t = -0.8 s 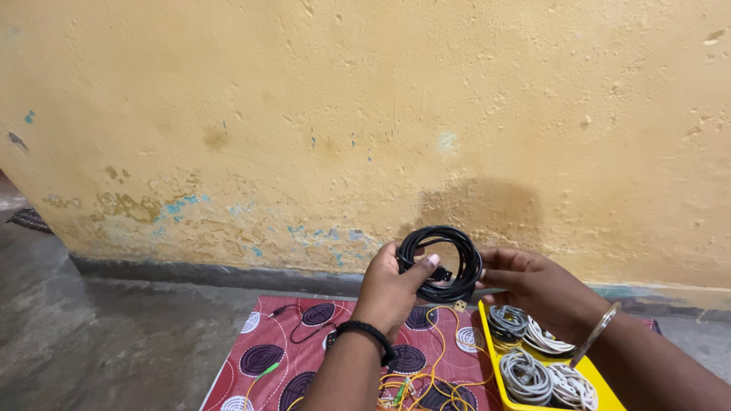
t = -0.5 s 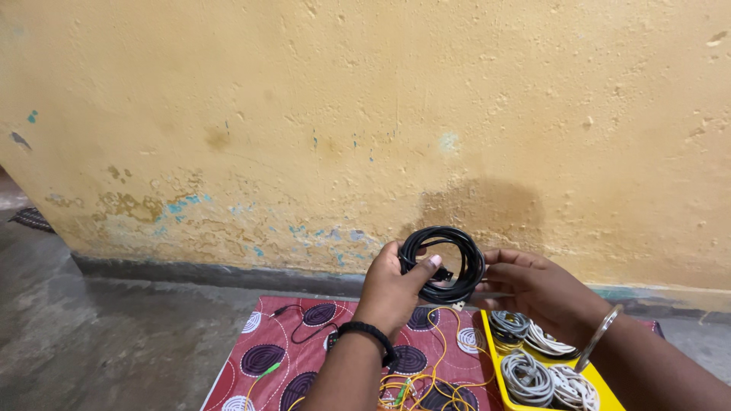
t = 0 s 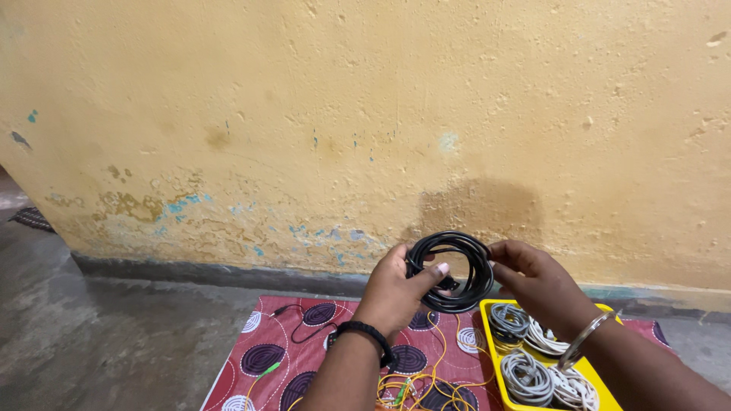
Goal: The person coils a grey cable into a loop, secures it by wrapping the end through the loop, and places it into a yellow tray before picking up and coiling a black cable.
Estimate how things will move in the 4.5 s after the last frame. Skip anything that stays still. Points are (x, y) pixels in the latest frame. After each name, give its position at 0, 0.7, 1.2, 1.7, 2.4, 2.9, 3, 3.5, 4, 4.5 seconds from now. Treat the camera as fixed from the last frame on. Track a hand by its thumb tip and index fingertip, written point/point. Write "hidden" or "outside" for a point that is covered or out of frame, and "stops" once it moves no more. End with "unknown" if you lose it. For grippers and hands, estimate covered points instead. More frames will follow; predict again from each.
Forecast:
coiled black USB cable: (450, 272) (439, 267) (436, 268) (445, 269) (460, 272) (458, 262) (454, 260) (426, 258) (428, 266) (415, 259)
left hand: (444, 268)/(434, 255) (431, 265)/(417, 254) (426, 264)/(412, 251) (442, 266)/(428, 254) (456, 268)/(450, 253) (446, 253)/(449, 252) (440, 251)/(445, 251) (416, 245)/(418, 246) (419, 256)/(405, 249) (408, 248)/(387, 243)
right hand: (490, 267)/(480, 261) (500, 262)/(488, 265) (483, 275)/(477, 282) (475, 267)/(478, 261) (479, 276)/(461, 259) (504, 234)/(457, 250) (502, 246)/(462, 253) (493, 279)/(480, 269) (503, 250)/(492, 251) (469, 284)/(452, 250)

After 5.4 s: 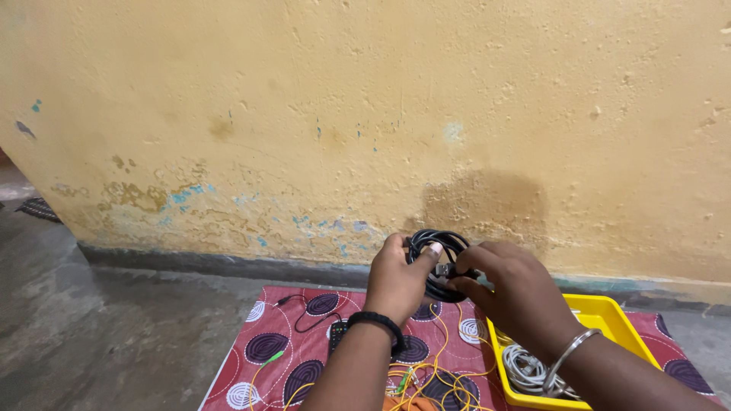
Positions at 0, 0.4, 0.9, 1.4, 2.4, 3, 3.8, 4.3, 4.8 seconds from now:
coiled black USB cable: (440, 265) (441, 265) (439, 263) (437, 273) (439, 266) (444, 268) (448, 276) (457, 270) (521, 270)
left hand: (437, 248)/(421, 249) (438, 249)/(421, 244) (440, 251)/(420, 240) (438, 254)/(418, 244) (440, 245)/(428, 239) (443, 247)/(430, 242) (432, 252)/(433, 257) (426, 238)/(438, 243) (479, 248)/(493, 247)
right hand: (456, 286)/(467, 274) (457, 294)/(450, 277) (452, 292)/(444, 262) (451, 298)/(443, 275) (451, 290)/(452, 274) (463, 274)/(458, 267) (482, 262)/(468, 271) (497, 264)/(485, 261) (562, 272)/(549, 267)

